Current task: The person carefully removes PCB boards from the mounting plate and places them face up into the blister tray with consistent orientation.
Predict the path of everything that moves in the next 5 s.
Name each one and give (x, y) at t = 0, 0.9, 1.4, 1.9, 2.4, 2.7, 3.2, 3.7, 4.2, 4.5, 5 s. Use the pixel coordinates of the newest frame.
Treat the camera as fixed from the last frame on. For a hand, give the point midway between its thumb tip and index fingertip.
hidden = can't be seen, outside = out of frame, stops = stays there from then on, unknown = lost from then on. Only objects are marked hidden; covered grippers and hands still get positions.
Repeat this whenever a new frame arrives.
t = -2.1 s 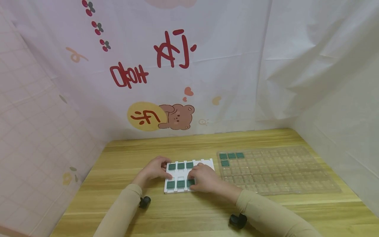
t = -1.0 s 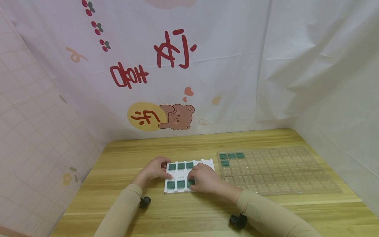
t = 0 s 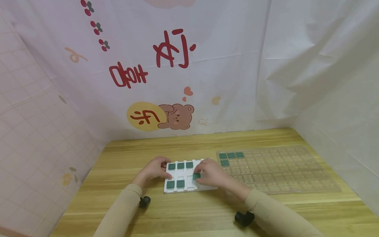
small green square PCB: (197, 176) (215, 168) (227, 161) (232, 157) (233, 158) (233, 158) (234, 160) stops
right hand: (196, 179) (216, 170) (228, 162) (232, 158) (233, 160) (234, 160) (234, 162) (234, 163) (234, 163) (234, 163) (233, 159)

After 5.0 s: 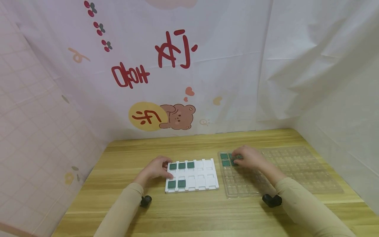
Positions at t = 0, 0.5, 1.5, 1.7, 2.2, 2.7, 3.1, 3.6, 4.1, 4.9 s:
right hand: (234, 160) (225, 156) (201, 159) (198, 160) (191, 163) (189, 165) stops

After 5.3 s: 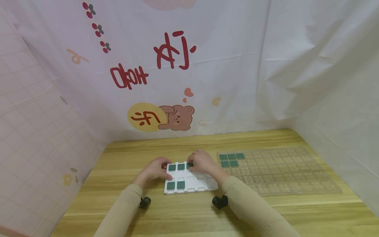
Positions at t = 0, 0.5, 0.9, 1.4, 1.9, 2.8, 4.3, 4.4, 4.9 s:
small green square PCB: (190, 165) (190, 165) (190, 165) (190, 165) (190, 165) (192, 163) (214, 158) (217, 159) (230, 158)
right hand: (189, 168) (189, 168) (189, 167) (189, 167) (189, 167) (191, 165) (215, 161) (217, 160) (230, 159)

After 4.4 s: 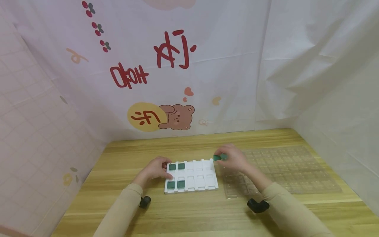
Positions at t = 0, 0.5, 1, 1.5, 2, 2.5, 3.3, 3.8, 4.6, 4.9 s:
small green square PCB: (217, 158) (230, 157) (240, 156) (242, 158) (243, 160) stops
right hand: (217, 160) (230, 159) (239, 157) (243, 160) (244, 163) (244, 163) (244, 163) (240, 161) (225, 157) (220, 157)

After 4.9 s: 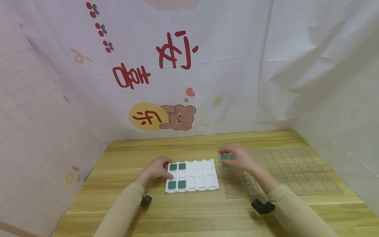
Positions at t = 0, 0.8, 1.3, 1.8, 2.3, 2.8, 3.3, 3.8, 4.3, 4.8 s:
right hand: (221, 157) (200, 170) (191, 175) (184, 178) (182, 183) stops

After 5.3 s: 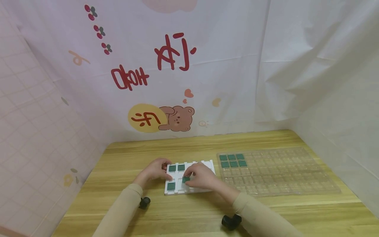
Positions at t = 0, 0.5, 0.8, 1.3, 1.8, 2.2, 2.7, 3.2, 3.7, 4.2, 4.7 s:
small green square PCB: (186, 180) (198, 170) (206, 167) (217, 163) (225, 165) (226, 168) (227, 171) (227, 171) (227, 171) (227, 171) hidden
right hand: (185, 182) (198, 173) (206, 169) (218, 165) (225, 167) (227, 169) (228, 172) (227, 173) (227, 173) (225, 172) (220, 168)

